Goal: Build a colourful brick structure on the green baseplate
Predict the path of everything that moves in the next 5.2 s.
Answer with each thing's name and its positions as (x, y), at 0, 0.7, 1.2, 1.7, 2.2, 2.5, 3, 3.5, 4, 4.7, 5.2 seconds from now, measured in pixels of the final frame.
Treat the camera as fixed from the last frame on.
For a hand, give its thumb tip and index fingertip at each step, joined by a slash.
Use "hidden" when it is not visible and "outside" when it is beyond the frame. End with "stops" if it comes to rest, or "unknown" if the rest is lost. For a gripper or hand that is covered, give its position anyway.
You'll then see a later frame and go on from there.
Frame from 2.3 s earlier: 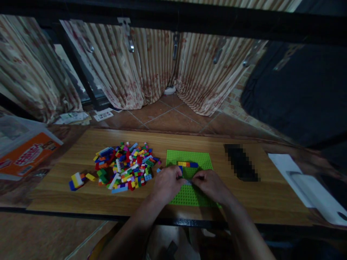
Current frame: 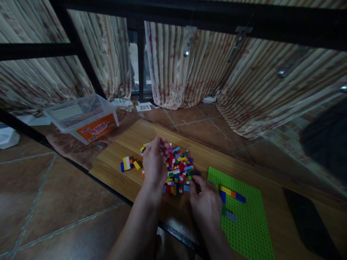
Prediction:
dark green brick: (196, 173) (193, 173) (195, 172) (205, 166) (220, 170) (230, 178) (265, 196) (258, 209) (241, 213) (243, 219) (245, 219)
small orange brick: hidden hidden hidden (201, 167) (219, 172) (224, 179) (202, 177) stops
left hand: (161, 137)/(165, 141) (169, 139)/(171, 142) (183, 140)/(184, 143) (202, 151)/(201, 155) (220, 175)/(220, 176) (221, 179)/(225, 176) (198, 178)/(202, 180) (201, 173)/(201, 169) (234, 210)/(246, 207) (234, 217)/(247, 214) (236, 217)/(248, 211)
right hand: (192, 182)/(191, 178) (196, 178)/(194, 172) (197, 175)/(196, 170) (204, 170)/(200, 167) (222, 174)/(215, 170) (237, 176)/(225, 176) (265, 198)/(257, 189) (258, 214)/(255, 204) (249, 221)/(238, 214) (253, 229)/(244, 216) (257, 226)/(248, 217)

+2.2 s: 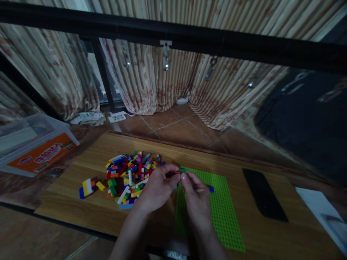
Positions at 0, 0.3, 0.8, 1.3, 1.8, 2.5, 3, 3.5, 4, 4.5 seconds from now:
dark green brick: (182, 170) (192, 176) (224, 184) (223, 197) (211, 205) (213, 210) stops
small orange brick: (179, 173) (184, 179) (170, 180) stops
left hand: (182, 175)/(184, 177) (185, 179)/(189, 175) (169, 182)/(174, 183) (172, 176)/(172, 173) (203, 205)/(213, 198) (205, 211)/(216, 205) (206, 211)/(216, 201) (208, 210)/(215, 205) (207, 212)/(214, 210) (190, 183)/(195, 180)
right hand: (183, 174)/(180, 171) (196, 173)/(189, 174) (223, 185)/(219, 179) (223, 201)/(221, 192) (218, 210)/(209, 207) (222, 216)/(214, 207) (224, 213)/(217, 207) (221, 211)/(217, 217) (221, 210)/(218, 214) (220, 218)/(214, 207)

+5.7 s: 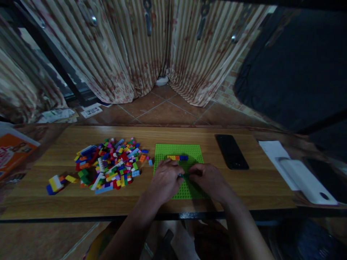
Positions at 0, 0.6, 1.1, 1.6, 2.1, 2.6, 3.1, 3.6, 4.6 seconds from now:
left hand: (181, 178)/(184, 177) (180, 179)/(183, 178) (181, 179)/(184, 176) (183, 178)/(186, 177) (181, 178)/(184, 183) (183, 178)/(185, 181) (195, 188)/(191, 165) unknown
right hand: (191, 176)/(187, 174) (190, 176)/(186, 175) (193, 173)/(189, 173) (192, 177)/(188, 175) (193, 177)/(188, 173) (193, 176)/(189, 171) (187, 157)/(190, 155) (168, 150)/(174, 140) (170, 152)/(175, 144)

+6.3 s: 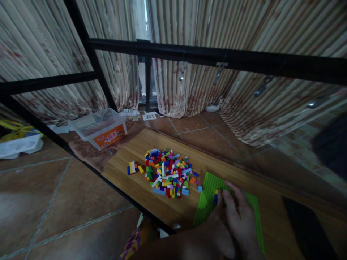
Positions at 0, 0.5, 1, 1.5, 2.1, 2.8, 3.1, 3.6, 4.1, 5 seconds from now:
left hand: (244, 237)/(251, 212) (227, 187)/(225, 164) (220, 173)/(216, 159) (216, 169)/(213, 161) (207, 165)/(208, 163) (198, 157)/(200, 161) (195, 158)/(198, 160) (167, 143)/(170, 144) (170, 142)/(172, 142) (185, 146)/(184, 146)
right hand: (225, 191)/(223, 182) (270, 185)/(263, 180) (217, 169)/(228, 161) (217, 169)/(226, 163) (232, 168)/(232, 162) (199, 181)/(208, 168) (201, 180)/(208, 167) (206, 174)/(211, 162) (191, 188)/(189, 184) (192, 181)/(191, 175)

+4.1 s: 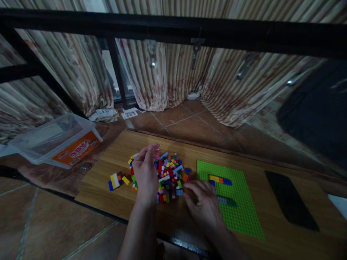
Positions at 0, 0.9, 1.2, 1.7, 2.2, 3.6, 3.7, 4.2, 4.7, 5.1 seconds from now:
small lime green brick: hidden (182, 178) (203, 173) (216, 174) (217, 173) hidden hidden hidden hidden hidden
dark blue brick: hidden hidden hidden hidden hidden hidden hidden (160, 160) (209, 174) (242, 185)
left hand: (154, 147)/(156, 146) (171, 147)/(171, 147) (205, 173)/(206, 170) (220, 172)/(218, 174) (222, 176)/(220, 175) (138, 161)/(140, 157) (138, 163)/(140, 158) (162, 161)/(160, 159) (208, 177)/(203, 175) (216, 182)/(217, 180)
right hand: (186, 190)/(183, 186) (185, 181)/(183, 176) (200, 179)/(203, 166) (216, 180)/(216, 173) (217, 178)/(217, 174) (184, 184)/(182, 182) (183, 184)/(181, 182) (189, 180)/(187, 174) (210, 182)/(211, 169) (242, 189)/(240, 180)

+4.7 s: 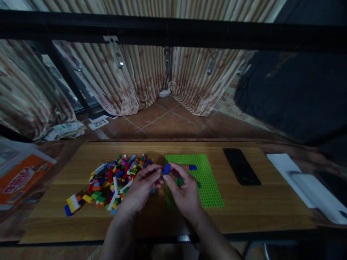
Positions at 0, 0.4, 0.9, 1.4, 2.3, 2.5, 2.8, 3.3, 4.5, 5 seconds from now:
dark blue brick: (167, 169) (204, 168) (196, 172) (196, 169) (197, 177) (197, 177) (198, 177) hidden hidden hidden
left hand: (165, 172)/(164, 171) (180, 173)/(181, 171) (188, 174)/(191, 172) (190, 176)/(195, 168) (194, 180)/(197, 172) (194, 180)/(198, 172) (196, 181)/(199, 179) (195, 179)/(195, 182) (203, 196)/(197, 176) (203, 195)/(198, 175)
right hand: (168, 176)/(168, 164) (203, 172)/(203, 165) (198, 176)/(195, 168) (199, 173)/(197, 167) (200, 174)/(195, 173) (200, 174)/(195, 173) (199, 175)/(195, 174) (199, 175)/(195, 175) (201, 174)/(198, 177) (201, 173)/(198, 178)

